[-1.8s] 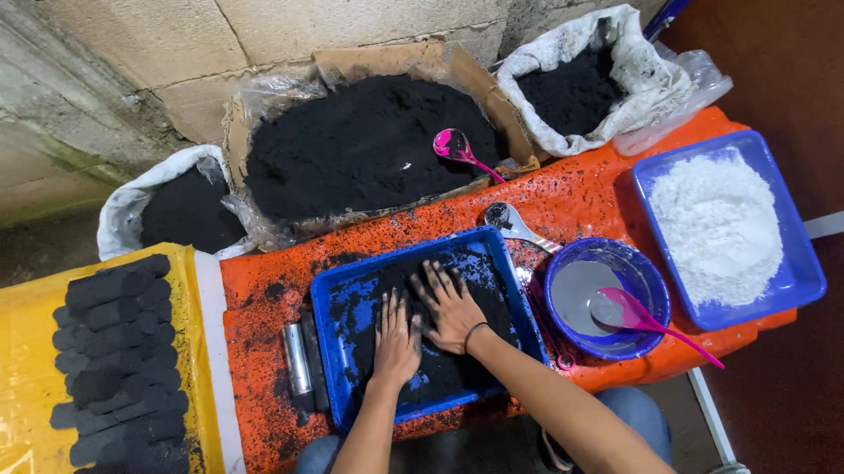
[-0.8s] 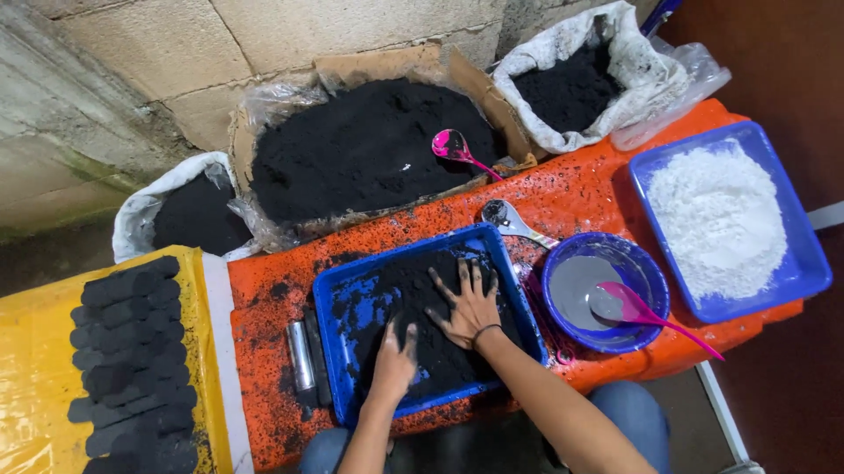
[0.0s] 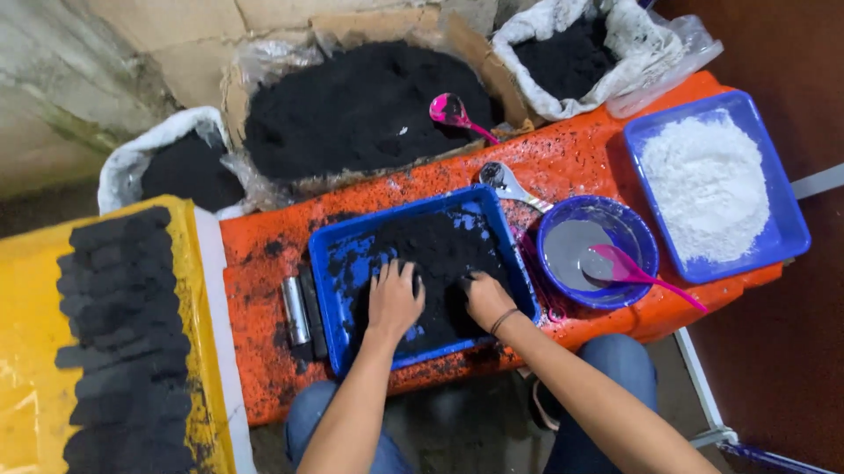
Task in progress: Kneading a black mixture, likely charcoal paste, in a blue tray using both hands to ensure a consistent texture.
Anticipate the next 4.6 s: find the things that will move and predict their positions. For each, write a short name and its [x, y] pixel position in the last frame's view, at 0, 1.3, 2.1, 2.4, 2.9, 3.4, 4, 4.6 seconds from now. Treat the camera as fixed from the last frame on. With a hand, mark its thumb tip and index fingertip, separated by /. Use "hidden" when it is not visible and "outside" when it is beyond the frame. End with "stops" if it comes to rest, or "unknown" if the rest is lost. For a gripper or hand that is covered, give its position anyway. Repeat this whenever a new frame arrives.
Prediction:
left hand: [418, 282]/[413, 270] [428, 309]/[420, 296] [425, 261]/[415, 250] [423, 279]/[410, 258] [411, 280]/[409, 272] [404, 278]/[390, 267] [411, 270]/[405, 273] [410, 257]/[403, 248]
right hand: [468, 299]/[464, 288] [473, 282]/[477, 282] [424, 295]/[427, 233] [428, 283]/[422, 262] [439, 271]/[444, 254] [415, 261]/[405, 245] [454, 247]/[456, 238] [416, 331]/[410, 273]

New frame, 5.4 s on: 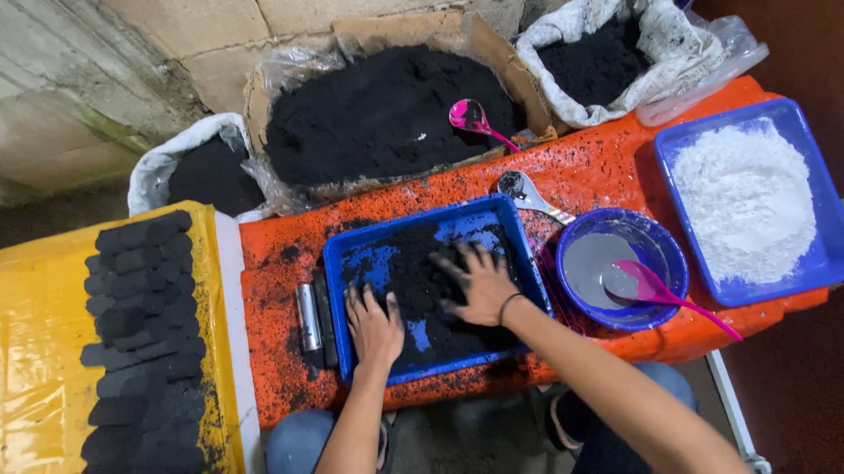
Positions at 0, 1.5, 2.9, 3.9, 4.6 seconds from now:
black charcoal mixture: [429, 292] [437, 294] [444, 292] [434, 304] [444, 303]
left hand: [395, 299]/[372, 286] [418, 286]/[419, 287] [428, 269]/[418, 260] [430, 265]/[414, 251] [428, 274]/[425, 265]
right hand: [441, 308]/[438, 263] [464, 275]/[467, 272] [482, 336]/[479, 334] [420, 309]/[429, 240] [465, 269]/[465, 256]

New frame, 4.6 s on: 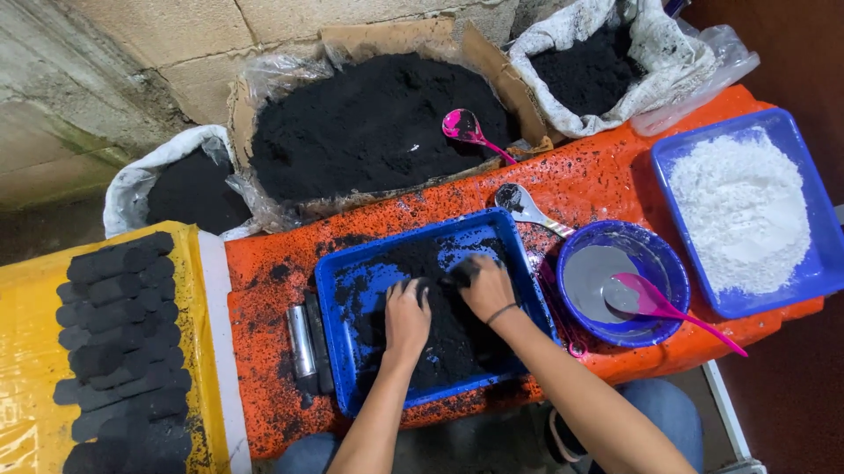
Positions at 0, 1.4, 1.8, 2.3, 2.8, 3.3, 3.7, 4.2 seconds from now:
left hand: [426, 292]/[422, 282] [414, 285]/[411, 265] [406, 293]/[394, 272] [393, 289]/[385, 275] [408, 288]/[395, 272] [407, 295]/[395, 275] [413, 288]/[399, 271] [394, 281]/[398, 270]
right hand: [463, 284]/[462, 270] [416, 344]/[408, 293] [425, 312]/[419, 290] [432, 287]/[429, 258] [406, 325]/[403, 287] [434, 326]/[429, 281] [414, 338]/[406, 267] [419, 302]/[419, 298]

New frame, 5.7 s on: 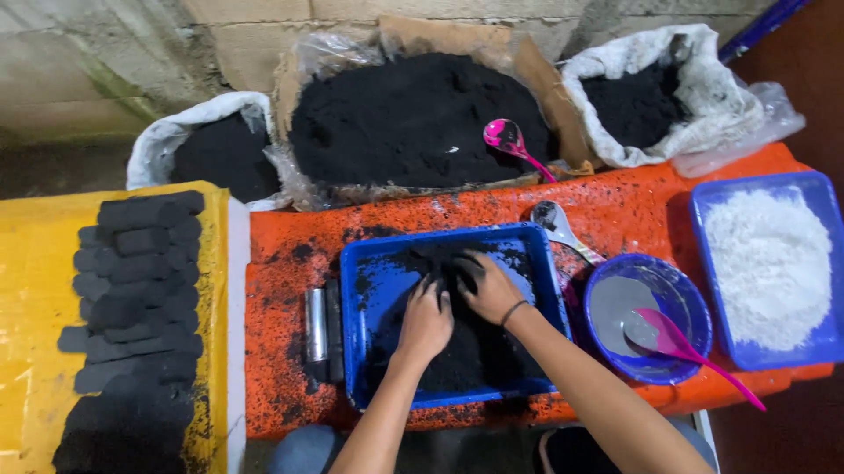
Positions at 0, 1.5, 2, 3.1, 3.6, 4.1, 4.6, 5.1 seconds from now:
left hand: [449, 292]/[440, 280] [425, 295]/[421, 277] [444, 291]/[431, 268] [496, 322]/[486, 278] [468, 328]/[465, 310] [416, 283]/[397, 259] [452, 281]/[450, 262] [431, 295]/[423, 279]
right hand: [453, 284]/[453, 264] [439, 358]/[445, 299] [438, 348]/[436, 299] [493, 339]/[499, 290] [500, 281]/[497, 252] [438, 297]/[424, 268] [421, 364]/[425, 302] [444, 313]/[440, 287]

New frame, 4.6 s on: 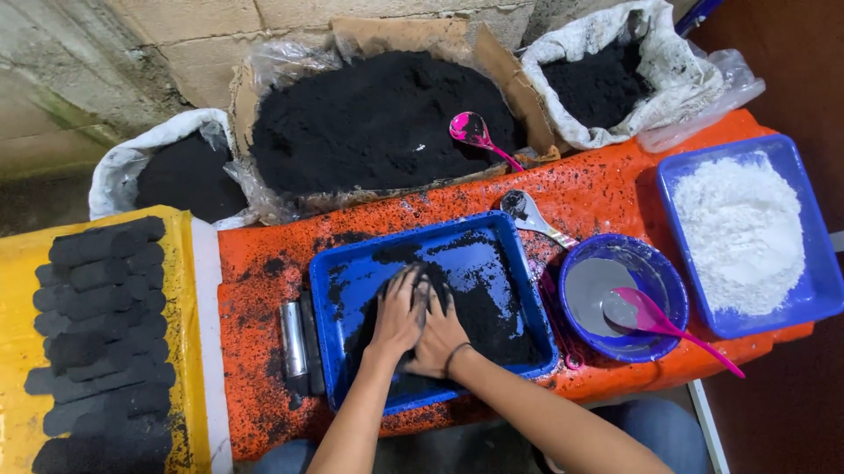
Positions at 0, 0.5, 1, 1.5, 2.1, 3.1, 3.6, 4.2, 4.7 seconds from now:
black charcoal mixture: [435, 323] [424, 317] [430, 316] [431, 322] [439, 317] [433, 311] [451, 325] stops
left hand: [423, 281]/[422, 262] [402, 298]/[395, 282] [400, 324]/[373, 301] [441, 309]/[438, 274] [439, 301]/[436, 296] [393, 279]/[357, 264] [433, 290]/[424, 269] [429, 292]/[420, 267] [437, 281]/[435, 257]
right hand: [402, 367]/[402, 304] [426, 313]/[419, 287] [443, 341]/[436, 310] [446, 330]/[445, 274] [466, 316]/[465, 293] [443, 288]/[466, 251] [429, 308]/[424, 269] [431, 297]/[427, 268] [425, 337]/[428, 284]

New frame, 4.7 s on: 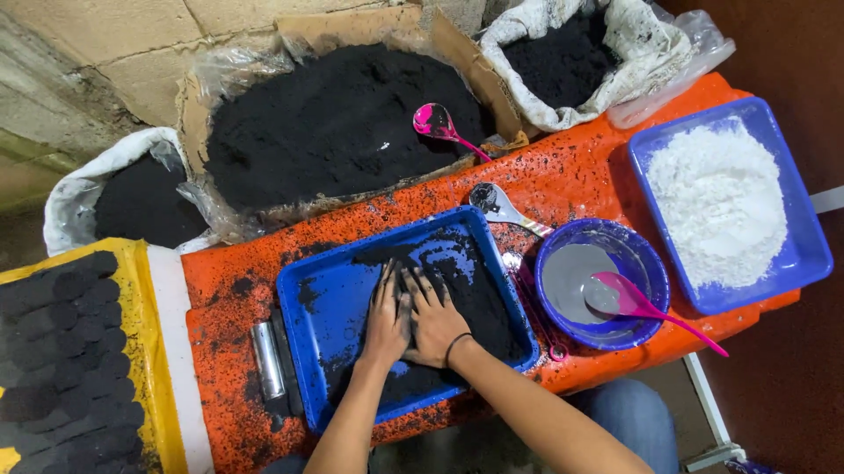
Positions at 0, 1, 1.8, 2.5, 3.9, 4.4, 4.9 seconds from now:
black charcoal mixture: [429, 327] [418, 324] [427, 332] [416, 337] [415, 329] [408, 333] [410, 325]
left hand: [403, 288]/[402, 262] [398, 278]/[378, 259] [409, 297]/[402, 288] [401, 297]/[386, 275] [388, 296]/[379, 275] [395, 295]/[389, 270] [404, 314]/[385, 287]
right hand: [399, 346]/[398, 291] [403, 279]/[405, 244] [420, 259]/[432, 233] [399, 354]/[394, 301] [404, 312]/[400, 294] [407, 344]/[400, 268] [424, 328]/[424, 300]

